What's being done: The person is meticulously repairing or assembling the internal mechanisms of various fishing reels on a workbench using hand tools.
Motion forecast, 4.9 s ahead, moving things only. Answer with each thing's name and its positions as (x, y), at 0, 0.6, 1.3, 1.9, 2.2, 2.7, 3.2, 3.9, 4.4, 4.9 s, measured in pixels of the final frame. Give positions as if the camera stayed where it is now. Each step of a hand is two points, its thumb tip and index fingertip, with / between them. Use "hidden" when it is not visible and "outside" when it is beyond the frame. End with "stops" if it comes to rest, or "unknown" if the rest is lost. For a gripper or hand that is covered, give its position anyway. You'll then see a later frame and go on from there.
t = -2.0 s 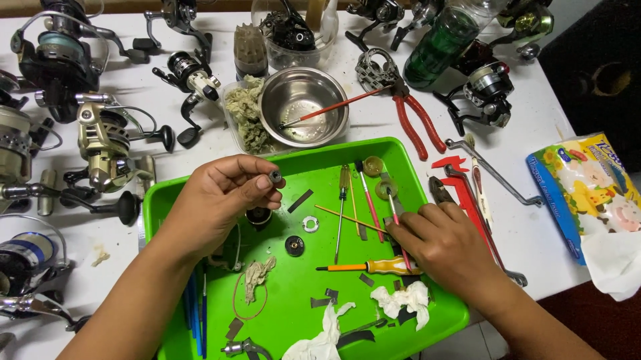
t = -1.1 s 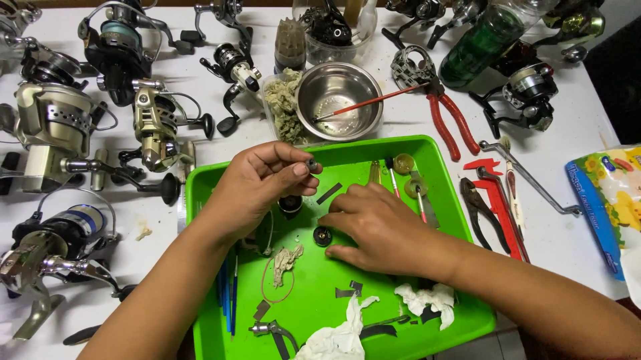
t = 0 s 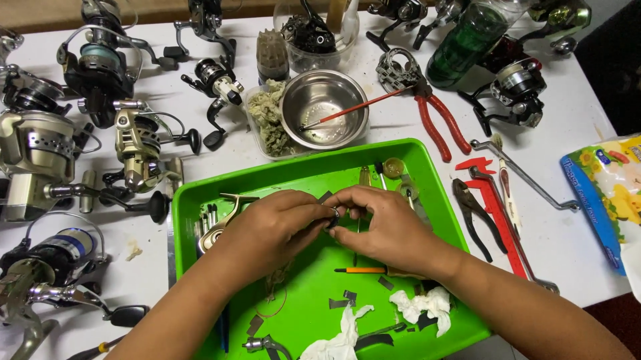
left hand: (321, 225)/(330, 215) (322, 229)/(330, 220) (318, 213)/(335, 190) (323, 237)/(334, 203) (324, 244)/(333, 208) (326, 243)/(329, 212) (328, 249)/(330, 214) stops
right hand: (335, 231)/(327, 204) (334, 233)/(325, 207) (340, 224)/(332, 195) (343, 228)/(334, 209) (339, 228)/(331, 229) (334, 227)/(333, 225) (332, 228)/(329, 225) (334, 231)/(332, 229) stops

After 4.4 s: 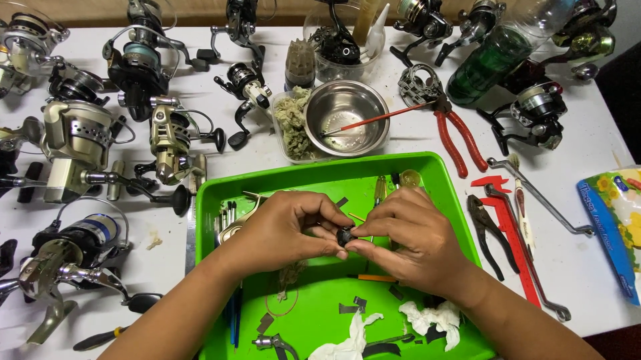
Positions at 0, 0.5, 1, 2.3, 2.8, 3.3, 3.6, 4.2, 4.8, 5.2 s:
small grey metal bushing: hidden hidden (351, 230) (369, 217) (408, 210) (394, 206) (395, 209) (378, 202) (369, 192) (374, 195)
round black reel cap: (344, 236) (346, 234) (347, 228) (348, 220) (344, 246) stops
left hand: (343, 256)/(348, 223) (345, 256)/(349, 224) (344, 248)/(350, 215) (341, 237)/(347, 206) (338, 256)/(342, 239) (400, 234)/(391, 222) (399, 236)/(398, 222) (387, 218)/(382, 212) (368, 204)/(364, 195) (375, 202)/(367, 191)
right hand: (349, 241)/(354, 235) (351, 240)/(355, 232) (355, 235)/(356, 231) (377, 223)/(374, 214) (410, 219)/(410, 205) (402, 211)/(397, 199) (396, 217)/(392, 205) (392, 217)/(375, 200) (387, 224)/(365, 198) (398, 215)/(369, 194)

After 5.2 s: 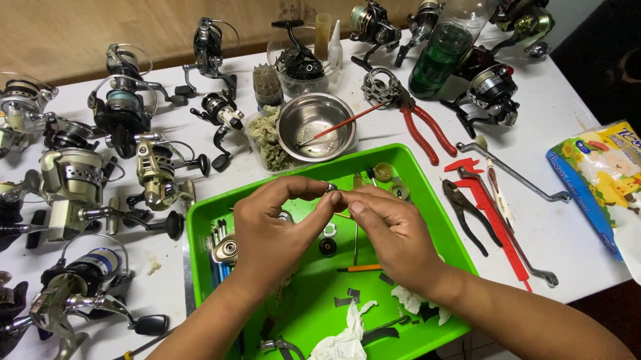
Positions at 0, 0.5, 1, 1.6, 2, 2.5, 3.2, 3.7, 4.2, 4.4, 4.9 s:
small grey metal bushing: (332, 188) (332, 197) (330, 194) (328, 191) (317, 181) (318, 185) (320, 190) (320, 191) (324, 196) (325, 199) (326, 202)
pink-handled paintbrush: (406, 207) (406, 207) (406, 207) (406, 207) (413, 224) (435, 197) (427, 177) (424, 174) (408, 147) (373, 152) (367, 158)
left hand: (334, 193)/(325, 185) (332, 201)/(333, 197) (333, 218)/(334, 203) (329, 206)/(325, 195) (314, 188)/(313, 182) (315, 194)/(313, 184) (317, 199)/(316, 188) (318, 200)/(317, 189) (322, 204)/(322, 195) (323, 207)/(323, 197) (324, 209)/(325, 199)
right hand: (357, 202)/(332, 189) (354, 203)/(352, 193) (343, 201)/(345, 198) (404, 190)/(405, 184) (423, 237)/(402, 223) (427, 207)/(421, 202) (415, 191)/(415, 187) (414, 190)/(416, 189) (405, 173)/(404, 160) (374, 178)/(371, 169) (370, 181)/(368, 172)

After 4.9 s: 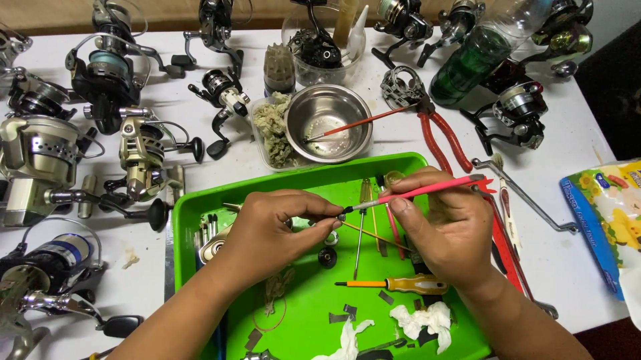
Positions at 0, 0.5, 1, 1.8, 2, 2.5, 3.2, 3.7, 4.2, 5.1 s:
small grey metal bushing: (340, 217) (341, 215) (340, 213) (338, 209) (337, 206) (338, 208) (337, 207) (336, 206) (336, 208) (330, 198)
pink-handled paintbrush: (419, 191) (421, 203) (422, 205) (423, 210) (415, 218) (417, 214) (407, 232) (406, 250) (409, 233) (414, 227)
left hand: (337, 225)/(339, 214) (338, 225)/(337, 214) (337, 224)/(336, 213) (336, 216)/(336, 211) (336, 213)/(335, 210) (335, 213)/(336, 211) (333, 212)/(333, 211) (333, 210)/(332, 211) (335, 214)/(333, 208) (326, 203)/(330, 198)
right hand: (394, 201)/(393, 190) (396, 212)/(399, 199) (396, 210)/(400, 200) (393, 213)/(401, 208) (386, 221)/(390, 213) (385, 212)/(391, 208) (387, 223)/(382, 223) (384, 237)/(379, 241) (388, 226)/(385, 227) (388, 225)/(391, 219)

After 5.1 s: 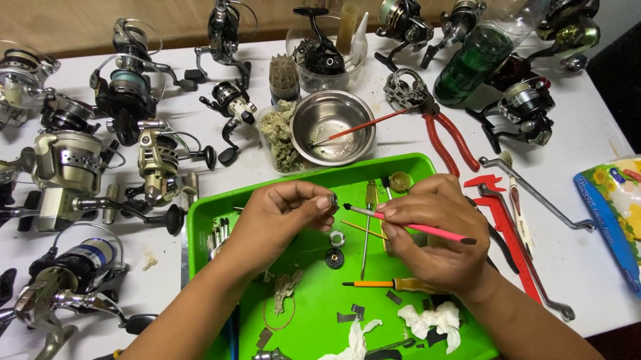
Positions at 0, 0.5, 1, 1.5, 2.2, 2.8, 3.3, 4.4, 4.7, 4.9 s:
small grey metal bushing: (333, 199) (343, 221) (345, 220) (348, 224) (347, 222) (345, 219) (344, 218) (305, 173) stops
pink-handled paintbrush: (412, 224) (426, 207) (418, 216) (422, 215) (410, 253) (412, 254) (413, 257) (389, 212) (380, 209) (376, 207)
left hand: (328, 203)/(333, 199) (340, 228)/(343, 217) (341, 231)/(342, 205) (343, 237)/(338, 196) (342, 236)/(334, 192) (342, 233)/(330, 187) (341, 232)/(332, 177) (297, 181)/(308, 172) stops
right hand: (386, 222)/(389, 217) (401, 211)/(405, 201) (391, 221)/(392, 211) (396, 218)/(398, 209) (389, 240)/(384, 239) (393, 242)/(384, 239) (392, 242)/(385, 243) (364, 214)/(365, 206) (355, 207)/(353, 199) (354, 205)/(352, 197)

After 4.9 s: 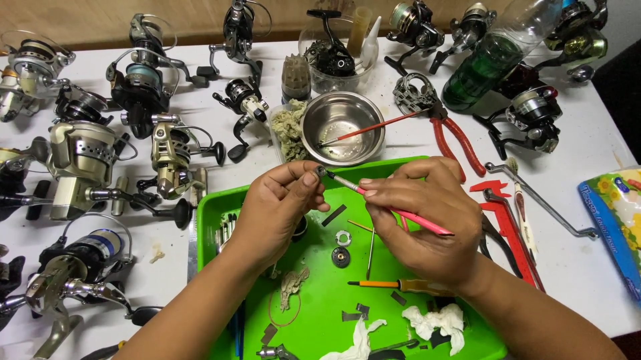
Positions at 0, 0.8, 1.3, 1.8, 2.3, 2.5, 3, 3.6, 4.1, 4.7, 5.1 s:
small grey metal bushing: (319, 171) (326, 175) (316, 167) (317, 170) (350, 210) (351, 235) hidden hidden (343, 254) stops
pink-handled paintbrush: (391, 206) (391, 212) (500, 233) (446, 250) (442, 240) stops
crumpled dirty tissue scrap: (291, 285) (291, 285) (291, 285) (291, 285) (291, 285) hidden hidden hidden hidden (325, 277) (316, 297)
left hand: (315, 178)/(323, 173) (322, 181)/(324, 174) (313, 172)/(316, 167) (315, 174)/(317, 170) (347, 218)/(349, 207) (334, 240)/(328, 243) (350, 246)/(339, 248) (353, 249)/(346, 248) (303, 278)/(295, 275) (308, 282)/(297, 291) (307, 298)/(292, 311)
right hand: (370, 203)/(369, 194) (367, 205)/(368, 199) (481, 223)/(484, 216) (451, 245)/(439, 243) (459, 245)/(445, 234) (449, 246)/(444, 238) (445, 245)/(438, 235) (449, 244)/(439, 236) (436, 252)/(431, 244) (451, 290)/(451, 278) (360, 297)/(345, 285)

